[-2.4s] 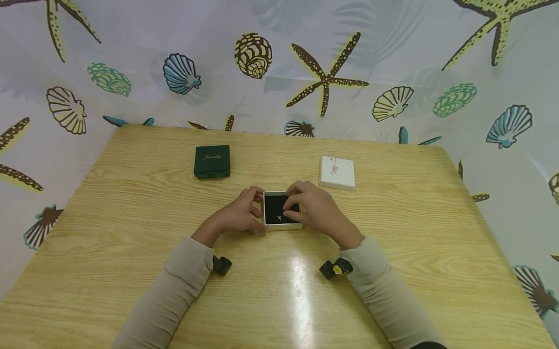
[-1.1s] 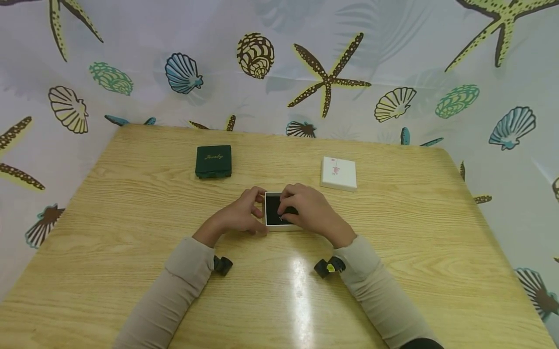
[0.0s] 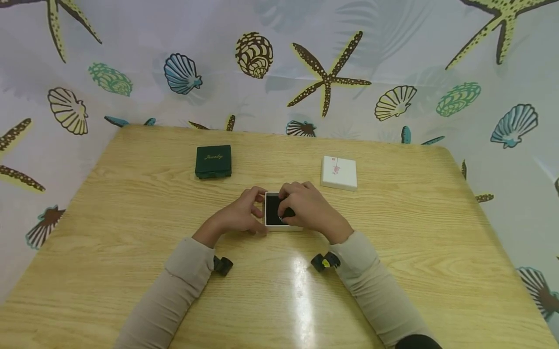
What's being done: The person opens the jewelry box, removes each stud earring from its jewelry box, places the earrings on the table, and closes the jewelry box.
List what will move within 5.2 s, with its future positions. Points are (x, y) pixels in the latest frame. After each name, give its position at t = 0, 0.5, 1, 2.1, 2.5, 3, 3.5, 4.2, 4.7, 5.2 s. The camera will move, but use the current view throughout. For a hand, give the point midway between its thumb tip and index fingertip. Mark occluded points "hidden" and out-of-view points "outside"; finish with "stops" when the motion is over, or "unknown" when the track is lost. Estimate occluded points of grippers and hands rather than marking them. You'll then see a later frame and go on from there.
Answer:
small silver stud earring: hidden (281, 219) (280, 219) (280, 219) (282, 216) (291, 207) (302, 200) (325, 190) (332, 190) (333, 197)
right hand: (283, 217) (283, 217) (282, 216) (282, 217) (284, 214) (292, 207) (304, 200) (326, 191) (332, 192) (334, 197)

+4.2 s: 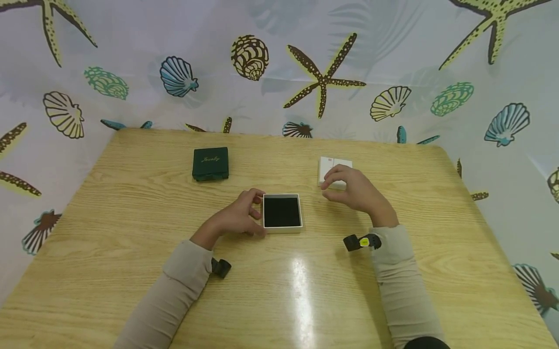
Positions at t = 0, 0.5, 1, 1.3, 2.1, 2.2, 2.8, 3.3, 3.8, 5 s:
small silver stud earring: (321, 190) (329, 190) (330, 197) (327, 201) stops
right hand: (322, 191) (329, 192) (331, 198) (329, 200) (332, 200) (332, 200) (333, 199) (335, 183) (329, 166) (324, 172)

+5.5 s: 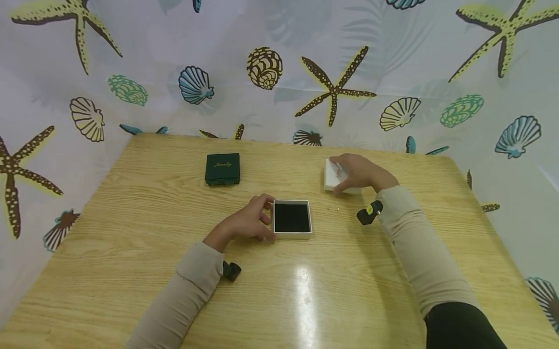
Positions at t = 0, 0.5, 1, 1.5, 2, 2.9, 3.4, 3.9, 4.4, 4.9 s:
white box lid with pink print: (338, 175) (334, 176) (328, 176) (320, 179) (314, 185) (302, 199) (296, 207) (290, 212) stops
right hand: (332, 175) (327, 174) (321, 176) (312, 180) (308, 185) (295, 199) (290, 206) (285, 211) stops

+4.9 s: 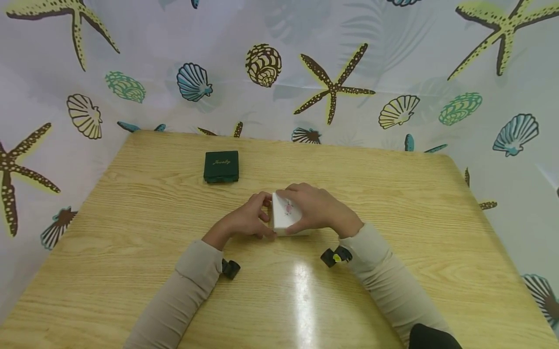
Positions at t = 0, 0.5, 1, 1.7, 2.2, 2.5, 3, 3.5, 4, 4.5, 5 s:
white jewelry box base with black lining: (288, 225) (288, 225) (288, 225) (288, 225) (288, 225) (288, 225) (288, 225) (288, 225) (288, 225) (297, 237) (294, 227)
right hand: (282, 210) (282, 211) (281, 212) (282, 213) (281, 214) (281, 215) (281, 215) (302, 210) (302, 212) (301, 212) (303, 208)

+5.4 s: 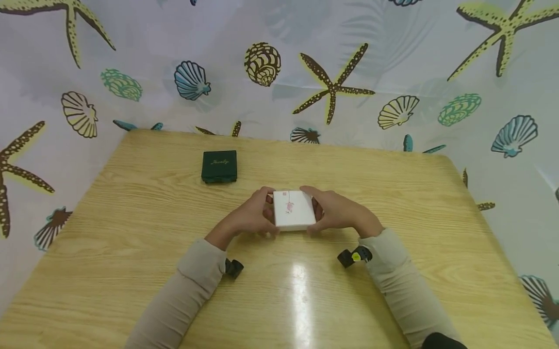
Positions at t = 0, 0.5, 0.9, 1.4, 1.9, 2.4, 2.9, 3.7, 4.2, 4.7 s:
white jewelry box base with black lining: (294, 228) (292, 231) (292, 231) (287, 231) (300, 219) (317, 203) (323, 196) stops
white box lid with pink print: (293, 208) (292, 212) (293, 212) (290, 212) (302, 201) (319, 186) (329, 181) (334, 182) stops
left hand: (280, 208) (279, 210) (280, 212) (279, 211) (272, 208) (269, 205) (268, 193) (250, 182) (233, 166) (227, 163)
right hand: (304, 208) (299, 212) (298, 211) (289, 211) (300, 201) (317, 186) (326, 181) (328, 179) (330, 181) (326, 184)

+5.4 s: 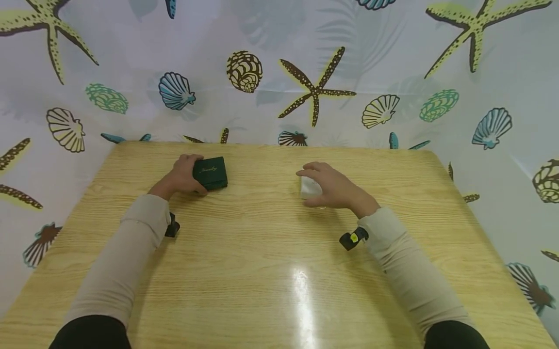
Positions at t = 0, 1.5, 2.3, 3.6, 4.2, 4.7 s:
dark green jewelry box: (211, 174) (229, 191) (245, 205) (271, 226) stops
left hand: (211, 174) (230, 191) (245, 204) (269, 224) (263, 224) (261, 224)
right hand: (301, 188) (292, 192) (288, 196) (273, 220) (272, 223) (268, 226)

